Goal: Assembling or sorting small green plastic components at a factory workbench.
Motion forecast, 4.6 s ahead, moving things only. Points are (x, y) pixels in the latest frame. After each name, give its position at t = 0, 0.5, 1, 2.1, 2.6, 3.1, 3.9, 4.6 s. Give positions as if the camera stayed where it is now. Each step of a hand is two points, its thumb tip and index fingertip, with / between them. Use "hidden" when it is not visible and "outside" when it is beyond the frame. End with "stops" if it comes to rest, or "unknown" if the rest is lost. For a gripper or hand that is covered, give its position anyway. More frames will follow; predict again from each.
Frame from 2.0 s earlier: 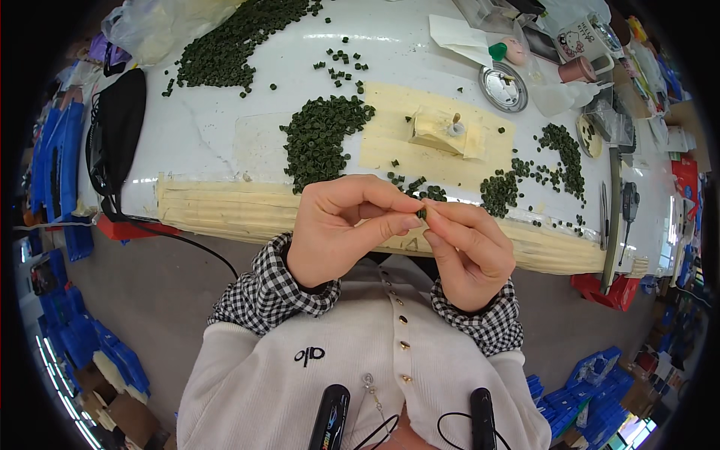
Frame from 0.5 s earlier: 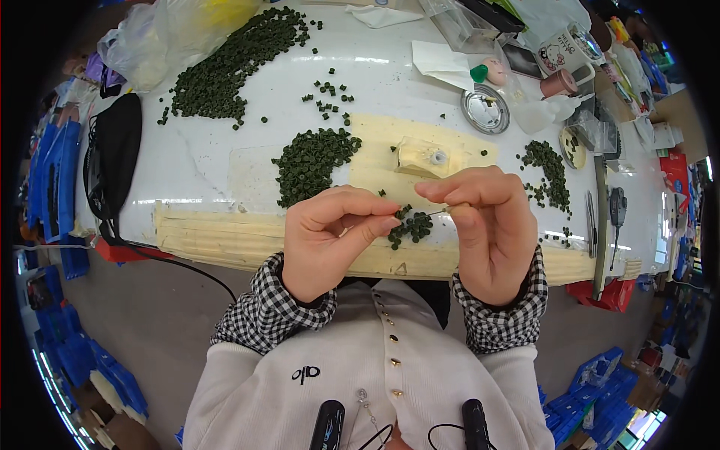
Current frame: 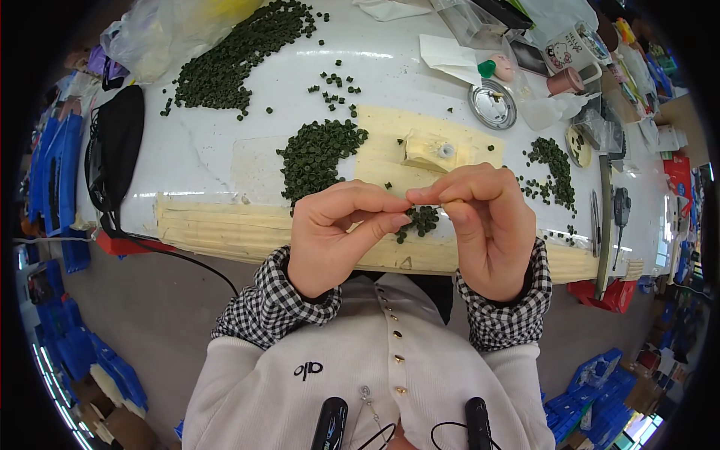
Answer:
needle applicator with tan handle: (446, 202) (487, 157) (450, 140) stops
small green plastic component: (405, 208) (406, 210) (396, 201) (407, 217) (407, 222) (398, 222) hidden hidden
right hand: (443, 202)/(444, 193) (496, 153)/(496, 146) (469, 180)/(474, 150) unknown

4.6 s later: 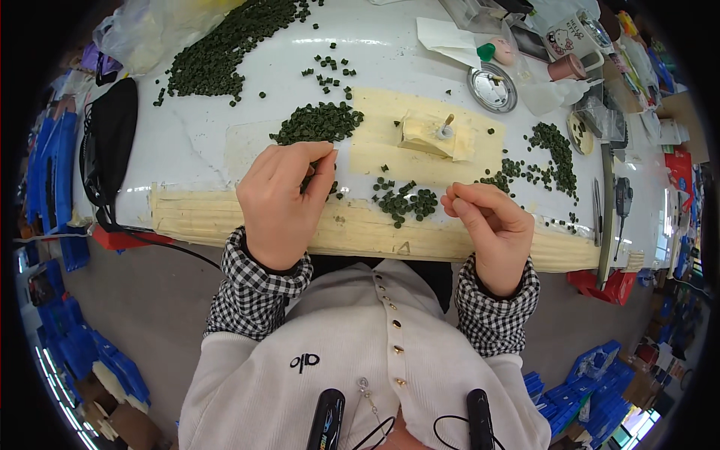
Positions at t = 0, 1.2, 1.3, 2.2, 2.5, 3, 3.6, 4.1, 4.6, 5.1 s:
tiny green plastic insert: hidden (438, 204) (437, 207) (421, 214) hidden hidden hidden hidden hidden hidden
left hand: (326, 162)/(324, 156) (403, 214)/(412, 196) (402, 215)/(413, 197) (401, 211)/(414, 207) (401, 209)/(411, 199) (399, 213)/(409, 193) (397, 221)/(406, 202) (394, 219)/(407, 203) (395, 219)/(409, 206) (396, 218)/(405, 196)
right hand: (458, 206)/(455, 189) (437, 214)/(437, 199) (434, 216)/(438, 202) (420, 224)/(430, 211) (414, 227)/(420, 209) (415, 226)/(419, 201) (413, 230)/(413, 206) (418, 229)/(415, 205) (416, 235)/(413, 209) (420, 229)/(415, 202)

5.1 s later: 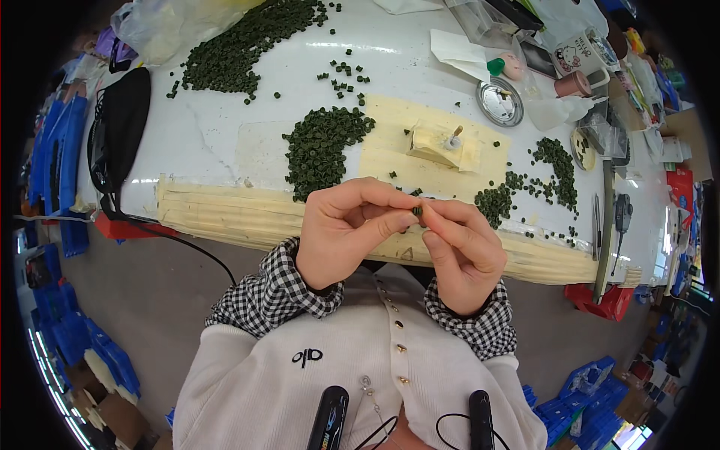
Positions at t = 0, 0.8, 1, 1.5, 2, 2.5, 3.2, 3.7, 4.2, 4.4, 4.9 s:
needle applicator with tan handle: (457, 133) (457, 133) (457, 133) (457, 133) (457, 133) (474, 182) (438, 207) (477, 142) (458, 133) stops
small green plastic component: (417, 210) (418, 218) (420, 219) (417, 219) (406, 200) (407, 206) (412, 211) (409, 209) (398, 203) (406, 205) (408, 214)
left hand: (401, 223)/(411, 203) (405, 228)/(411, 213) (406, 229)/(412, 211) (401, 230)/(409, 213) (393, 213)/(399, 193) (394, 216)/(402, 199) (398, 224)/(407, 206) (396, 221)/(404, 203) (389, 214)/(392, 197) (393, 216)/(399, 199) (394, 225)/(404, 211)
right hand: (424, 235)/(421, 208) (424, 235)/(422, 215) (425, 238)/(424, 215) (421, 239)/(418, 217) (471, 142)/(476, 124) (481, 176)/(489, 169) (441, 203)/(444, 193) (495, 135)/(501, 137) (448, 195)/(447, 175) (420, 234)/(418, 200) (417, 242)/(413, 215)

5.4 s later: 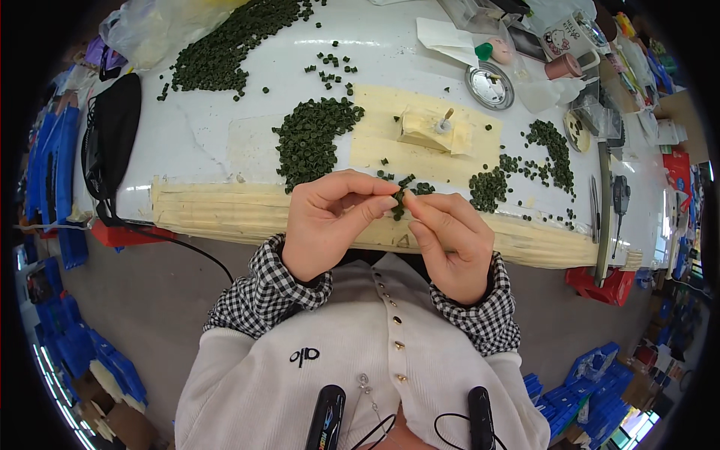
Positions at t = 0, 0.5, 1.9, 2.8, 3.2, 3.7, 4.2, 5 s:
left hand: (386, 206)/(392, 190) (377, 200)/(378, 186) (337, 154)/(333, 146) (391, 188)/(410, 180) (395, 205)/(408, 185) (399, 214)/(410, 195) (400, 215)/(408, 197) (401, 208)/(410, 186)
right hand: (414, 224)/(411, 195) (490, 169)/(495, 166) (483, 191)/(488, 180) (433, 206)/(427, 192) (429, 206)/(430, 190) (422, 207)/(424, 193) (423, 209)/(427, 194) (417, 220)/(423, 198)

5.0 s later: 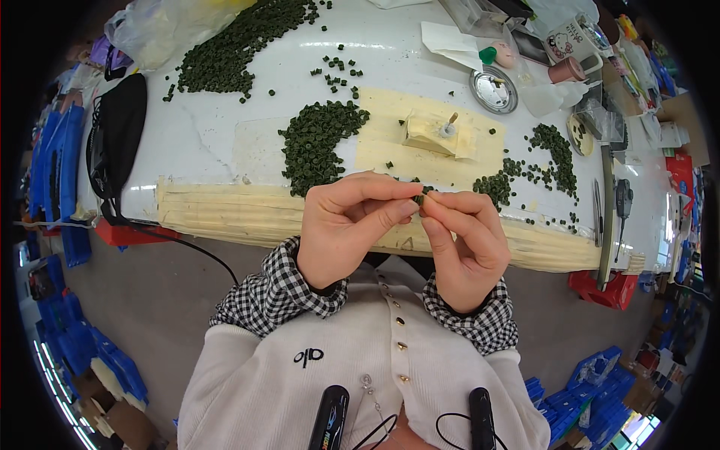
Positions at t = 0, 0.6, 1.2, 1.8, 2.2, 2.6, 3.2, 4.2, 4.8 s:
needle applicator with tan handle: (452, 119) (452, 119) (452, 119) (452, 119) (452, 119) (452, 119) (449, 119) (432, 198) (454, 118)
small green plastic component: (419, 199) (416, 201) (416, 213) (420, 219) (422, 221) (420, 216) (406, 196) hidden (394, 186)
left hand: (405, 209)/(415, 188) (402, 212)/(409, 194) (403, 222)/(411, 206) (402, 228)/(413, 212) (409, 227)/(416, 211) (404, 225)/(412, 208) (392, 208)/(399, 190) unknown
right hand: (422, 222)/(427, 200) (420, 226)/(420, 201) (425, 228)/(423, 209) (423, 226)/(429, 213) (426, 223)/(431, 213) (424, 219)/(430, 208) (458, 124)/(465, 115) (437, 190)/(440, 183) (465, 121)/(471, 113)

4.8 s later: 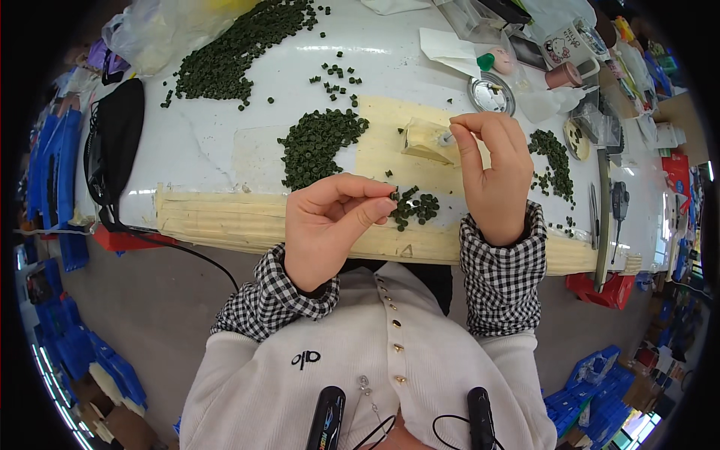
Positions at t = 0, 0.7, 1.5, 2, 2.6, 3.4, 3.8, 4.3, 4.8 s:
small green plastic component: (394, 196) (400, 206) (405, 216) (406, 220) (408, 219) hidden hidden hidden hidden
left hand: (384, 206)/(387, 187) (386, 216)/(392, 199) (391, 229)/(398, 210) (391, 233)/(399, 214) (393, 229)/(402, 214) (369, 200)/(376, 188) (377, 195)/(380, 186) (326, 197)/(324, 191) (341, 205)/(341, 200)
right hand: (463, 129)/(469, 121) (420, 231)/(408, 202) (423, 239)/(413, 213) (424, 240)/(413, 216) (423, 242)/(415, 217) (503, 201)/(506, 192) (479, 196)/(483, 192) (496, 186)/(497, 178) (494, 183)/(498, 173)

